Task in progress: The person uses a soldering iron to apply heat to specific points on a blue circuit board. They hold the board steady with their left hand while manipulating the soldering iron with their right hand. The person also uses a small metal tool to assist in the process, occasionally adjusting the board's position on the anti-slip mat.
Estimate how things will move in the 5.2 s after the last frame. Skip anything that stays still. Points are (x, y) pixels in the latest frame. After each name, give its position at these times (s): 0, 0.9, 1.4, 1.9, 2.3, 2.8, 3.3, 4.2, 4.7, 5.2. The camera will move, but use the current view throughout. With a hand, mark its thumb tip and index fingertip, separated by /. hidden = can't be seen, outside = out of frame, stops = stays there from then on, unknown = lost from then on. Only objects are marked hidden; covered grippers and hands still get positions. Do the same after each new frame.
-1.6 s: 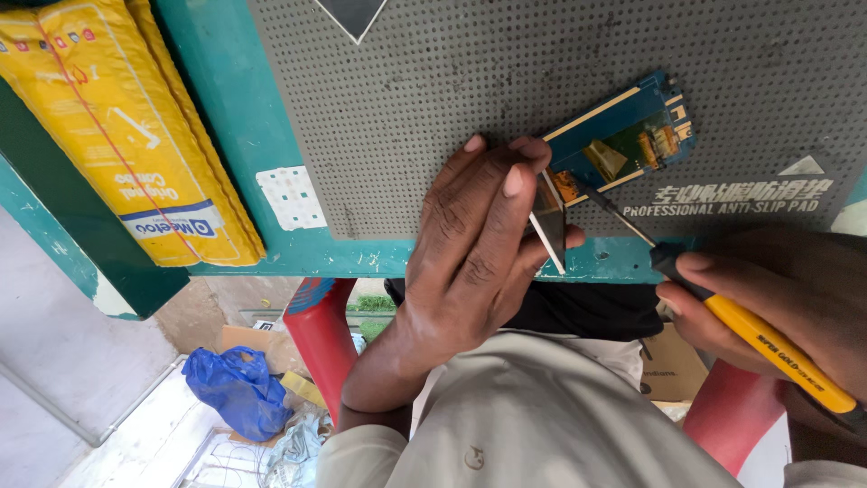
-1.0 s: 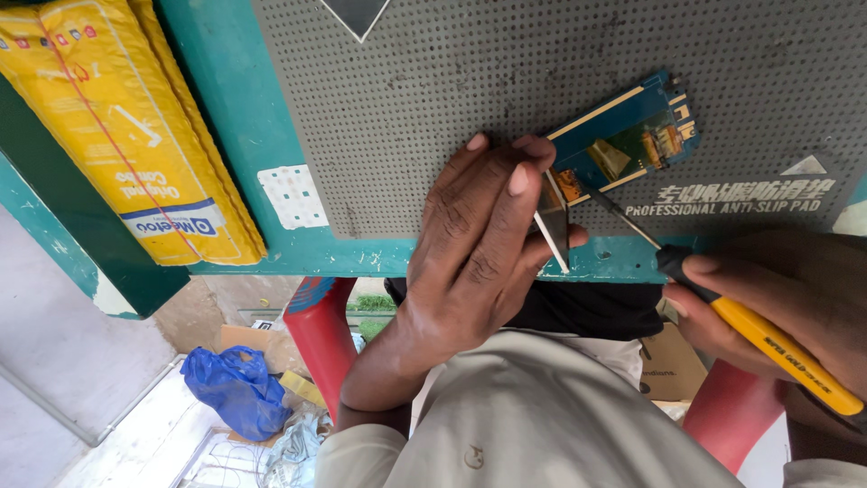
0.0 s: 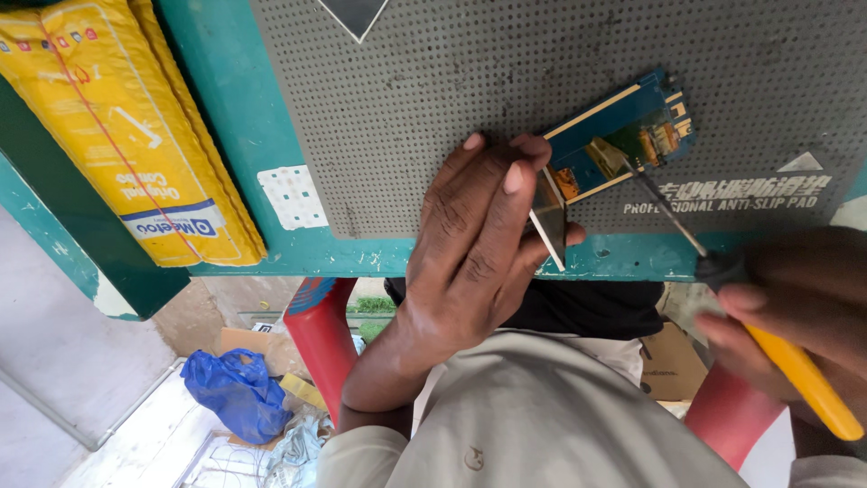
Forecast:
yellow-handled soldering iron: (759, 329) (728, 316) (716, 317) (709, 346) (718, 352) (722, 340) (722, 338) (728, 343) stops
blue circuit board: (596, 141) (582, 141) (585, 199) (589, 211) (586, 200) (593, 190) (596, 189) (600, 188) stops
small white-edged screen with orange ribbon cable: (549, 221) (544, 230) (554, 238) (551, 236) (544, 225) (546, 216) (547, 217) (550, 218) (551, 219) (559, 218)
left hand: (580, 230)/(520, 158) (566, 229)/(515, 162) (569, 247)/(517, 200) (574, 253)/(522, 202) (568, 241)/(515, 185) (569, 233)/(520, 171) (569, 231)/(522, 169) unknown
right hand: (721, 300)/(737, 274) (691, 301)/(715, 273) (673, 283)/(705, 268) (657, 304)/(698, 296) (669, 308)/(701, 297) (678, 294)/(700, 291) (683, 286)/(701, 288) (683, 292)/(705, 296) stops

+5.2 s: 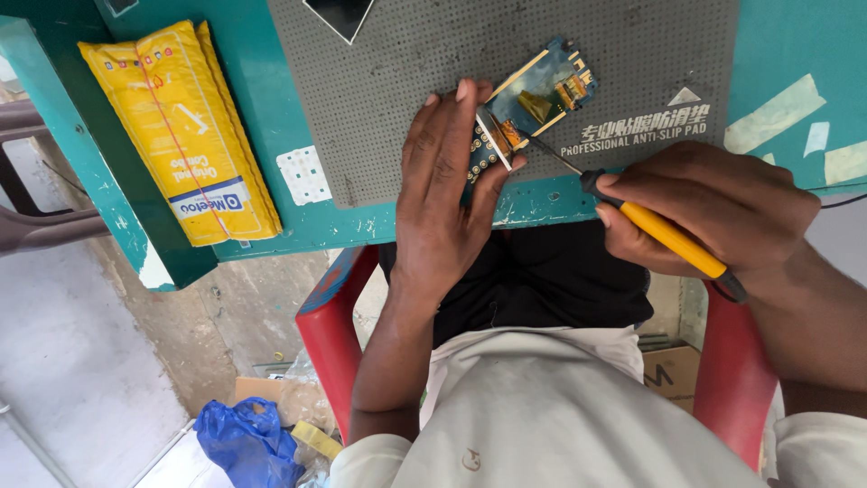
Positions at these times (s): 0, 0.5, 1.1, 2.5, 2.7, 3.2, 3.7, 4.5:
left hand: (514, 162)/(462, 87) (517, 159)/(450, 83) (512, 158)/(458, 82) (509, 153)/(460, 79) (508, 153)/(461, 81) (518, 158)/(454, 82) (509, 165)/(481, 94) (512, 163)/(479, 92)

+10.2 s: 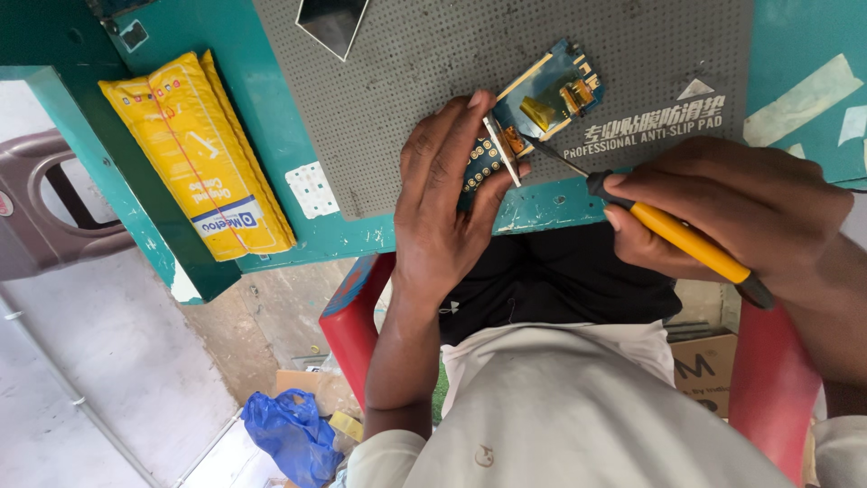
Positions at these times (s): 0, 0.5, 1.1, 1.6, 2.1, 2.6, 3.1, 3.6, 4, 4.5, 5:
yellow-handled soldering iron: (652, 217) (651, 222) (650, 221) (650, 225) (618, 330) (601, 349) (593, 329) (642, 254) (748, 97) (753, 95) (746, 115)
blue circuit board: (527, 113) (528, 113) (528, 113) (527, 115) (500, 242) (483, 279) (462, 271) (479, 241) (487, 191) (495, 165) (504, 145)
small white-edged screen with orange ribbon cable: (504, 150) (503, 150) (503, 151) (504, 153) (482, 268) (472, 291) (455, 279) (477, 237) (474, 191) (484, 168) (502, 139)
left hand: (523, 173)/(478, 100) (523, 172)/(478, 98) (522, 172)/(476, 98) (523, 174)/(477, 100) (493, 286)/(455, 233) (489, 316)/(441, 263) (477, 307)/(419, 251) (490, 276)/(432, 210) (491, 232)/(437, 150) (506, 216)/(454, 125) (510, 194)/(458, 101)
right hand: (613, 205)/(617, 182) (612, 204)/(621, 186) (609, 200)/(616, 184) (608, 205)/(617, 187) (586, 295)/(575, 289) (566, 336)/(558, 317) (559, 317)/(553, 299) (602, 246)/(607, 218) (709, 107)/(713, 53) (711, 101)/(729, 48) (697, 115)/(717, 60)

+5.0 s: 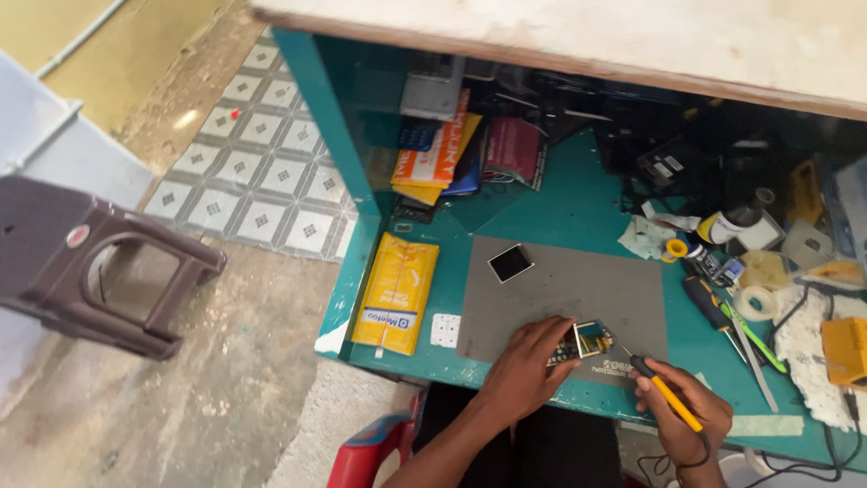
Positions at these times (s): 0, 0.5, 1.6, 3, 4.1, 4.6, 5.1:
yellow-handled soldering iron: (662, 388) (659, 385) (652, 376) (664, 378) (638, 414) (627, 411) (625, 417)
blue circuit board: (581, 343) (588, 333) (589, 324) (594, 325) (585, 331) (578, 331) (575, 335)
small white-edged screen with orange ribbon cable: (581, 340) (587, 331) (586, 323) (583, 328) (570, 354) stops
left hand: (575, 367)/(568, 318) (580, 360)/(572, 311) (578, 352)/(572, 303) (583, 351)/(577, 305) (570, 371)/(564, 327) stops
right hand: (643, 381)/(651, 361) (638, 379)/(652, 356) (632, 371)/(643, 349) (645, 369)/(654, 349) (619, 401)/(630, 395) (611, 401)/(618, 393) (610, 406)/(617, 397)

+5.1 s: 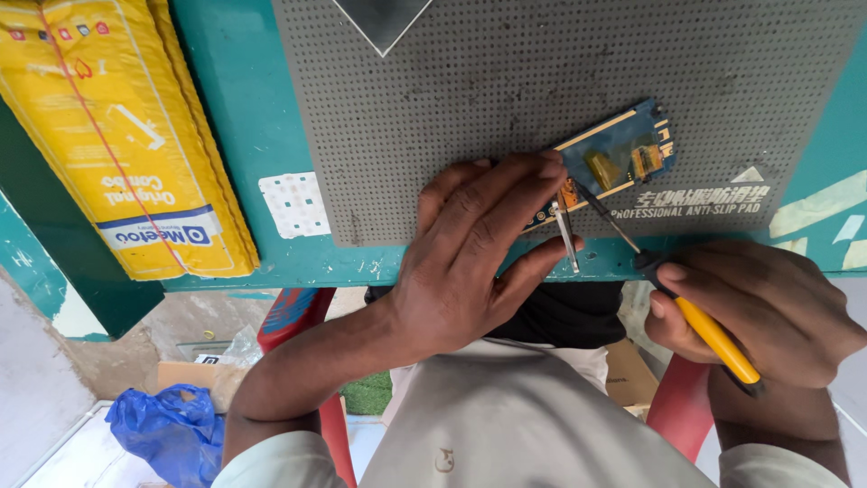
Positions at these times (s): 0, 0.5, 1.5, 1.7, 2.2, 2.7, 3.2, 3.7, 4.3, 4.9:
yellow-handled soldering iron: (687, 309) (681, 307) (676, 308) (675, 307) (678, 309) (854, 219) outside outside stops
right hand: (658, 280)/(679, 264) (650, 276)/(674, 261) (644, 284)/(665, 266) (645, 281)/(665, 266) (646, 281)/(669, 265) (811, 214)/(866, 196) outside outside outside outside

